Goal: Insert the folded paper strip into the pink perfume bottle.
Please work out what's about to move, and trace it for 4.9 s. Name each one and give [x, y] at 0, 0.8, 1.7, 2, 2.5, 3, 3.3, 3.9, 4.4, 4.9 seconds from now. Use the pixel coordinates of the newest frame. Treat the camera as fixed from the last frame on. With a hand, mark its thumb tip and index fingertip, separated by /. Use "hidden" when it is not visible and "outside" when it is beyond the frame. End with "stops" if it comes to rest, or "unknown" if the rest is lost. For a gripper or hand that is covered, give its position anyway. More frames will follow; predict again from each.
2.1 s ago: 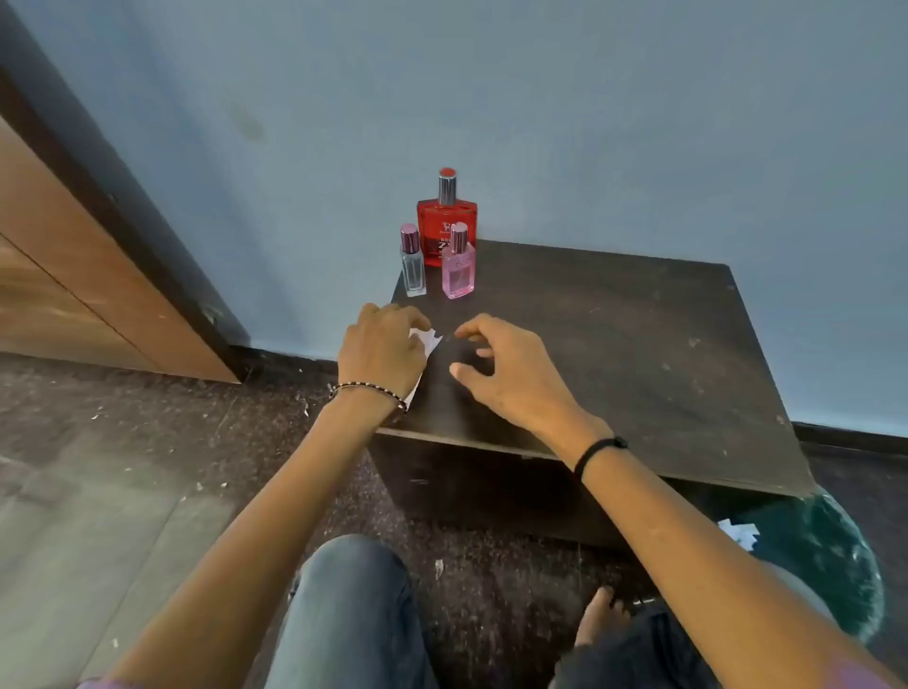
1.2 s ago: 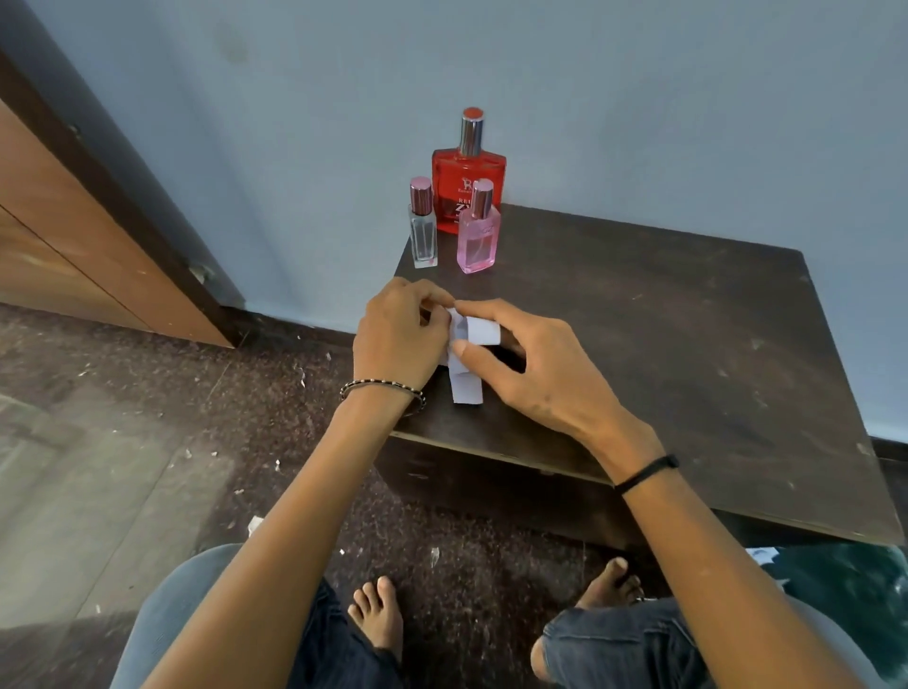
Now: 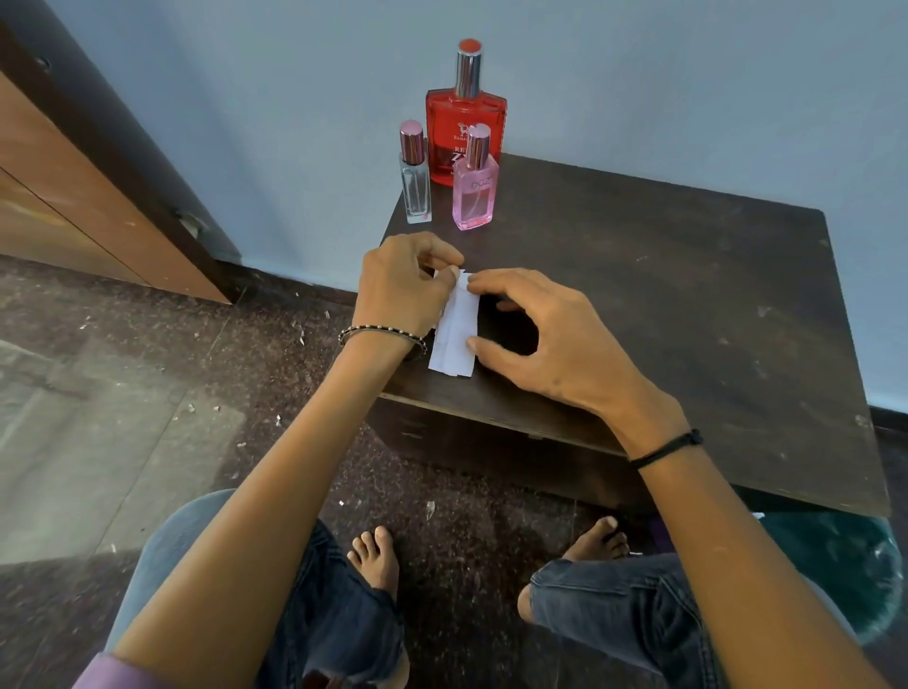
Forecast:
pink perfume bottle: [474, 196] [474, 196] [474, 196] [474, 196] [474, 196] [474, 196] [474, 188] [582, 202] [614, 257] [600, 271]
metallic pink cap of the pink bottle: [477, 145] [477, 145] [477, 145] [477, 145] [477, 145] [477, 145] [479, 144] [592, 123] [603, 198] [560, 196]
white paper strip: [460, 322] [457, 312] [496, 257] [521, 248] [535, 243] [512, 252] [505, 272] [517, 257] [556, 256] [556, 250]
stack of white paper strips: [453, 332] [448, 321] [454, 324] [439, 290] stops
left hand: [446, 267]/[456, 263] [447, 265]/[460, 261] [447, 264]/[458, 260] [450, 247]/[458, 244] [532, 212]/[544, 233] [508, 233]/[506, 234] [497, 236]/[485, 232] [497, 251]/[527, 232] [547, 226]/[565, 212] [569, 192]/[575, 210]
right hand: [467, 344]/[471, 281] [474, 329]/[465, 293] [505, 258]/[509, 252] [529, 245]/[538, 238] [554, 259]/[544, 242] [543, 208]/[543, 191] [454, 185]/[495, 158] [561, 174]/[579, 163] [575, 253]/[599, 228] [565, 264]/[574, 253]

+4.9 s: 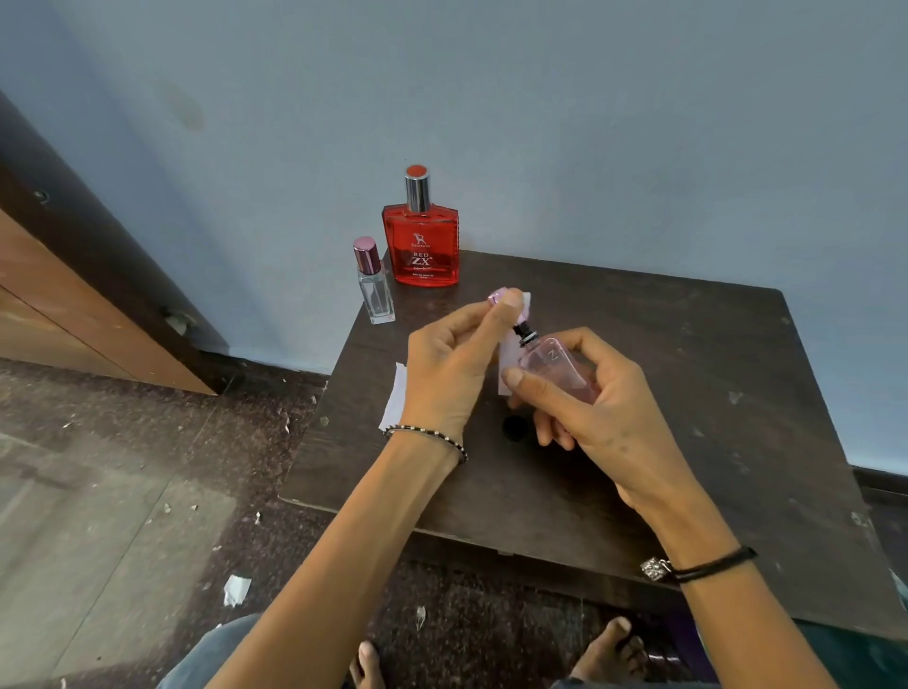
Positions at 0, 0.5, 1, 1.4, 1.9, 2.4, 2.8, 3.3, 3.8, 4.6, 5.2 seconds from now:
pink perfume bottle: [555, 371] [573, 383] [560, 367] [553, 376] [565, 374] [576, 361] [552, 361] [553, 359] [598, 317] [566, 268] [555, 273]
metallic pink cap of the pink bottle: [506, 303] [494, 296] [501, 306] [507, 316] [501, 318] [497, 311] [513, 311] [517, 302] [592, 255] [581, 220] [568, 229]
white paper strip: [509, 352] [513, 335] [526, 329] [528, 336] [528, 340] [527, 342] [529, 366] [536, 373] [531, 343] [546, 328] [542, 330]
left hand: [514, 299]/[525, 312] [495, 288]/[511, 298] [506, 300]/[519, 307] [511, 308]/[520, 317] [506, 310]/[512, 319] [498, 299]/[509, 310] [511, 299]/[520, 312] [524, 301]/[536, 316] [514, 324]/[526, 306] [540, 305]/[527, 295] [534, 318]/[524, 303]
right hand: [514, 371]/[526, 355] [536, 351]/[518, 314] [535, 356]/[534, 313] [516, 367]/[533, 325] [527, 362]/[563, 311] [560, 340]/[567, 315] [547, 339]/[556, 315] [560, 337]/[559, 320] [601, 304]/[605, 283] [563, 267]/[587, 244] [551, 273]/[571, 246]

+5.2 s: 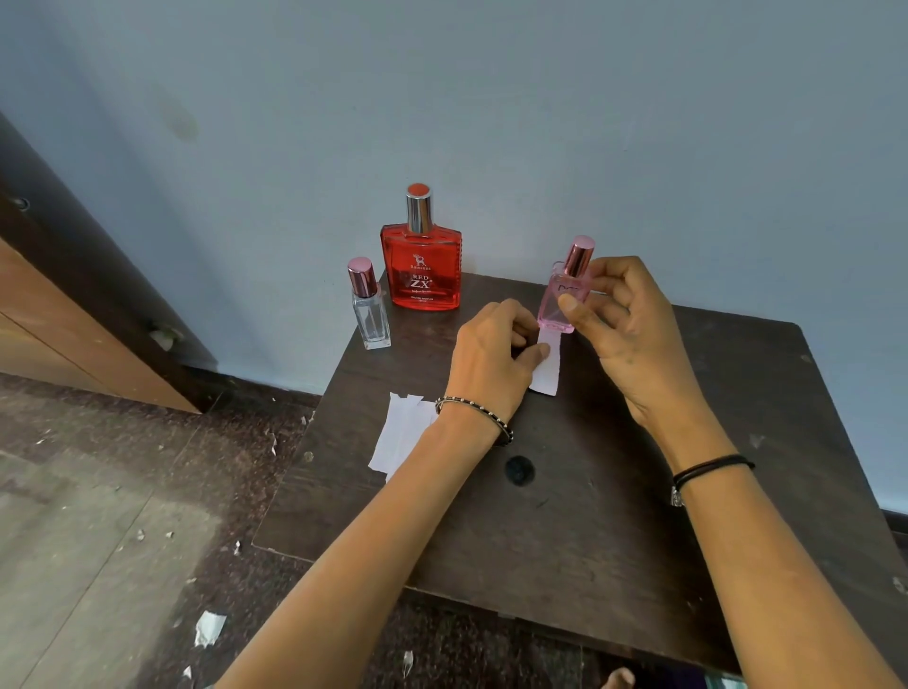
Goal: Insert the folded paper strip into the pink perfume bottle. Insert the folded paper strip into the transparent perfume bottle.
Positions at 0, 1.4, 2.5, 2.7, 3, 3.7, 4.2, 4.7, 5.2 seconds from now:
white paper strip: hidden hidden [422, 453] [428, 446] [426, 444] [404, 431] [402, 430] [436, 383] [429, 397]
stack of white paper strips: [402, 432] [402, 432] [387, 480] [385, 478] [389, 474] [374, 498] stops
left hand: [539, 347]/[529, 331] [503, 329]/[519, 320] [392, 395]/[409, 388] [393, 397]/[408, 390] [395, 396]/[408, 389] [378, 381]/[397, 376] [387, 412]/[393, 398] [383, 402]/[394, 395] [416, 379]/[401, 362]
right hand: [559, 301]/[581, 273] [570, 350]/[605, 301] [391, 500]/[406, 407] [396, 486]/[408, 407] [417, 496]/[420, 416] [417, 454]/[406, 428] [399, 454]/[395, 434] [451, 386]/[454, 367] [453, 400]/[442, 370]

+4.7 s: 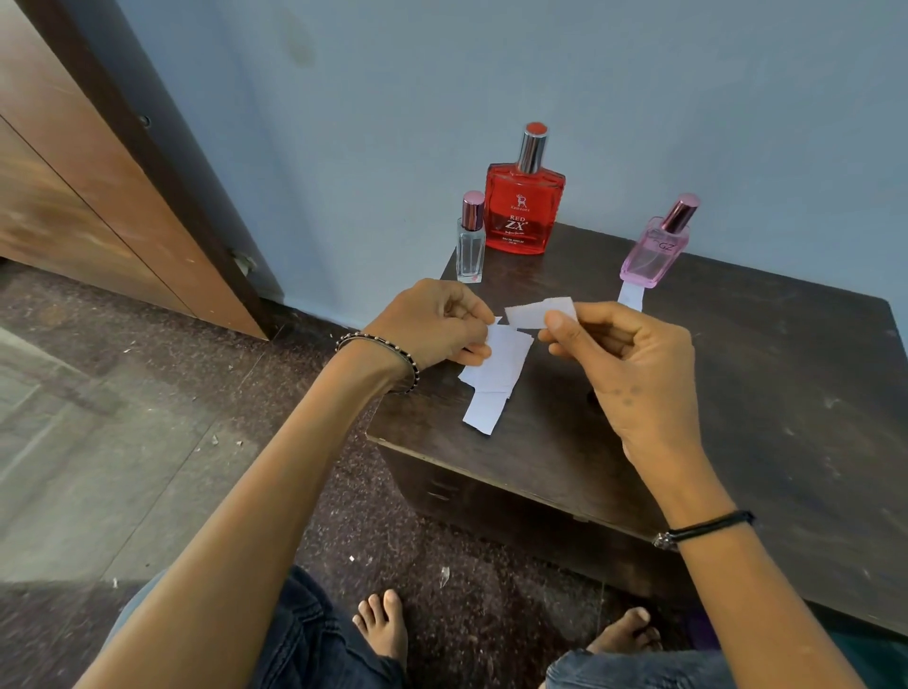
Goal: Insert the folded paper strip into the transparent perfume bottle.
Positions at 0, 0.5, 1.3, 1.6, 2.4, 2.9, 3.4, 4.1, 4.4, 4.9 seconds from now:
transparent perfume bottle: [470, 254] [470, 254] [482, 245] [621, 269] [618, 345] [678, 357] [683, 359] [670, 373] [666, 367] [665, 361]
metallic pink cap of the transparent bottle: [472, 210] [472, 210] [497, 199] [680, 216] [579, 259] [585, 261] [589, 266] [587, 269] stops
white paper strip: [539, 313] [521, 329] [530, 351] [537, 347] [574, 321] [599, 319] [601, 324] [600, 325] [600, 327] [607, 329]
left hand: [477, 330]/[487, 325] [514, 310]/[497, 295] [512, 324]/[527, 322] [519, 310]/[551, 319] [597, 257]/[601, 281] [605, 253]/[612, 277] [608, 260]/[612, 283] [607, 265]/[607, 285] [611, 268]/[608, 287] [616, 271]/[616, 293]
right hand: [556, 315]/[559, 298] [551, 331]/[544, 302] [470, 232]/[488, 236] [626, 242]/[638, 234] [602, 331]/[597, 335] [688, 312]/[637, 303] [654, 333]/[647, 274] [663, 316]/[644, 277] [651, 320]/[640, 286] [623, 349]/[635, 303]

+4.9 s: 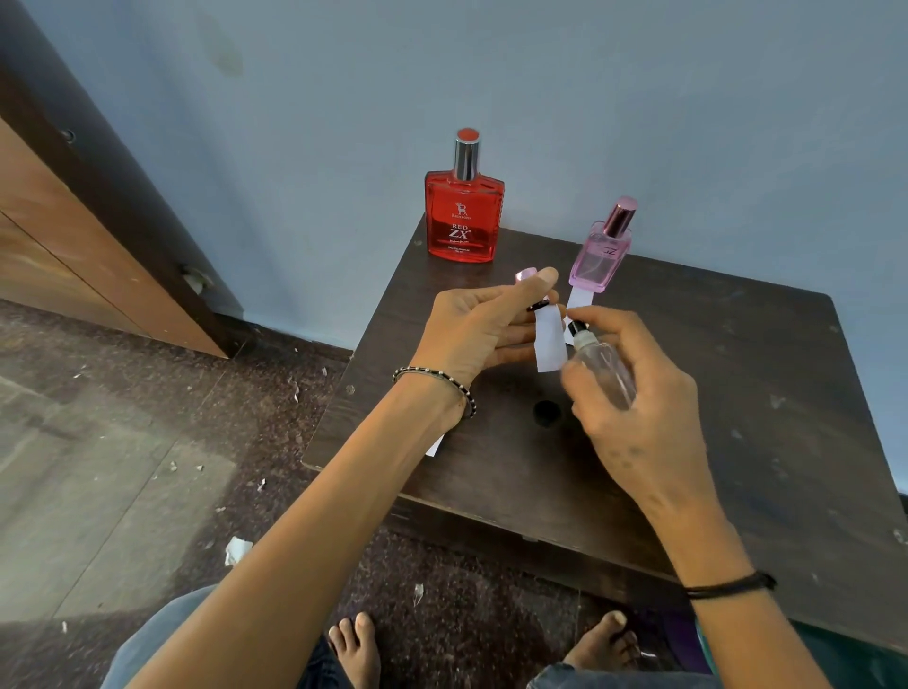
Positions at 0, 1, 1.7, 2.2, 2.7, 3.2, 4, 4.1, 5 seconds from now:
transparent perfume bottle: [606, 369] [572, 379] [594, 367] [600, 365] [579, 379] [574, 381] [643, 364] [639, 360] [608, 347]
metallic pink cap of the transparent bottle: [529, 281] [530, 293] [526, 287] [531, 290] [528, 293] [527, 294] [544, 267] [542, 268] [574, 283]
white paper strip: [549, 338] [545, 342] [550, 340] [551, 344] [544, 345] [541, 348] [568, 323] [567, 323] hidden
left hand: [552, 279]/[556, 300] [552, 292]/[550, 316] [545, 285]/[546, 305] [551, 289]/[552, 309] [550, 292]/[549, 312] [548, 291]/[548, 315] [551, 273]/[569, 284] [551, 270]/[569, 284] [577, 282]/[599, 305]
right hand: [563, 359]/[572, 311] [533, 378]/[552, 326] [593, 331]/[589, 289] [559, 353]/[563, 316] [540, 370]/[560, 317] [540, 385]/[558, 339] [612, 334]/[634, 303] [609, 335]/[633, 312] [625, 318]/[631, 324]

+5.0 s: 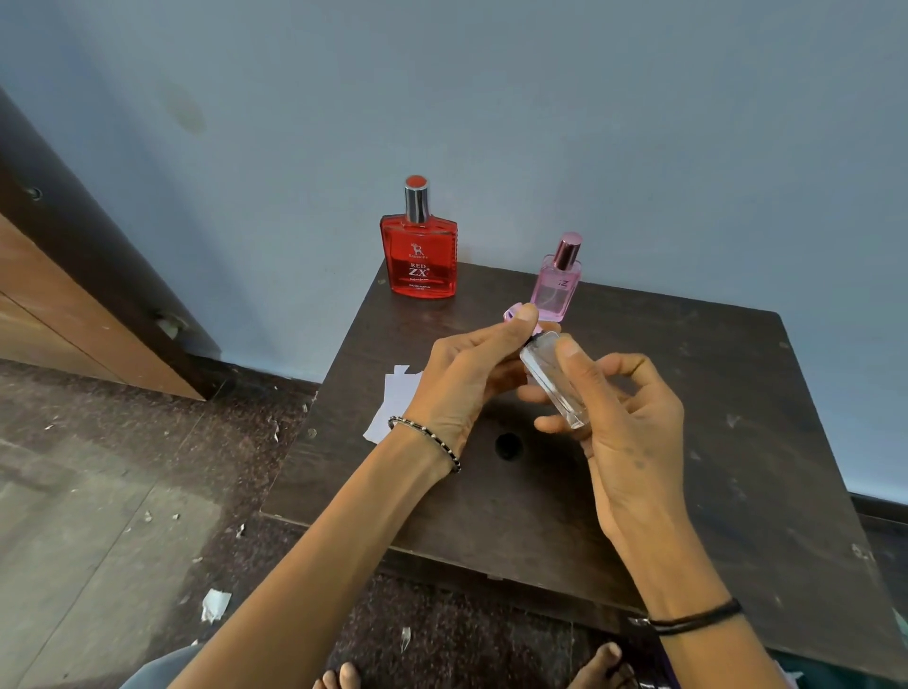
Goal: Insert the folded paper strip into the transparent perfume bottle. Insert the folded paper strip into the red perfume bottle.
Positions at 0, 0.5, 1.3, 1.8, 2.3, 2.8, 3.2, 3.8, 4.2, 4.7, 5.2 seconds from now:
transparent perfume bottle: [556, 379] [583, 382] [680, 355] [657, 304] [623, 309] [616, 306] stops
metallic pink cap of the transparent bottle: [521, 318] [558, 328] [722, 294] [693, 257] [644, 271] [635, 267] stops
white paper strip: hidden hidden [591, 385] [620, 361] [616, 353] [612, 351] [607, 357] stops
stack of white paper strips: [393, 402] [393, 402] [393, 402] [393, 402] [393, 402] [393, 402] [393, 402] [393, 402] [402, 422] [404, 425] [405, 429]
left hand: [526, 316]/[551, 336] [550, 307]/[568, 344] [587, 370]/[585, 342] [612, 342]/[604, 344] [605, 331]/[599, 336] [593, 330]/[600, 339] [552, 369]/[559, 371] [377, 366]/[389, 366] [368, 362]/[383, 365] [369, 357]/[384, 358] [380, 354]/[392, 358]
right hand: [568, 351]/[580, 355] [567, 363]/[576, 347] [683, 335]/[693, 329] [661, 290]/[679, 276] [622, 301]/[640, 284] [616, 315]/[634, 283] [632, 375]/[649, 344] [378, 462]/[396, 391] [388, 446]/[403, 383] [381, 438]/[403, 386] [377, 422]/[420, 362]

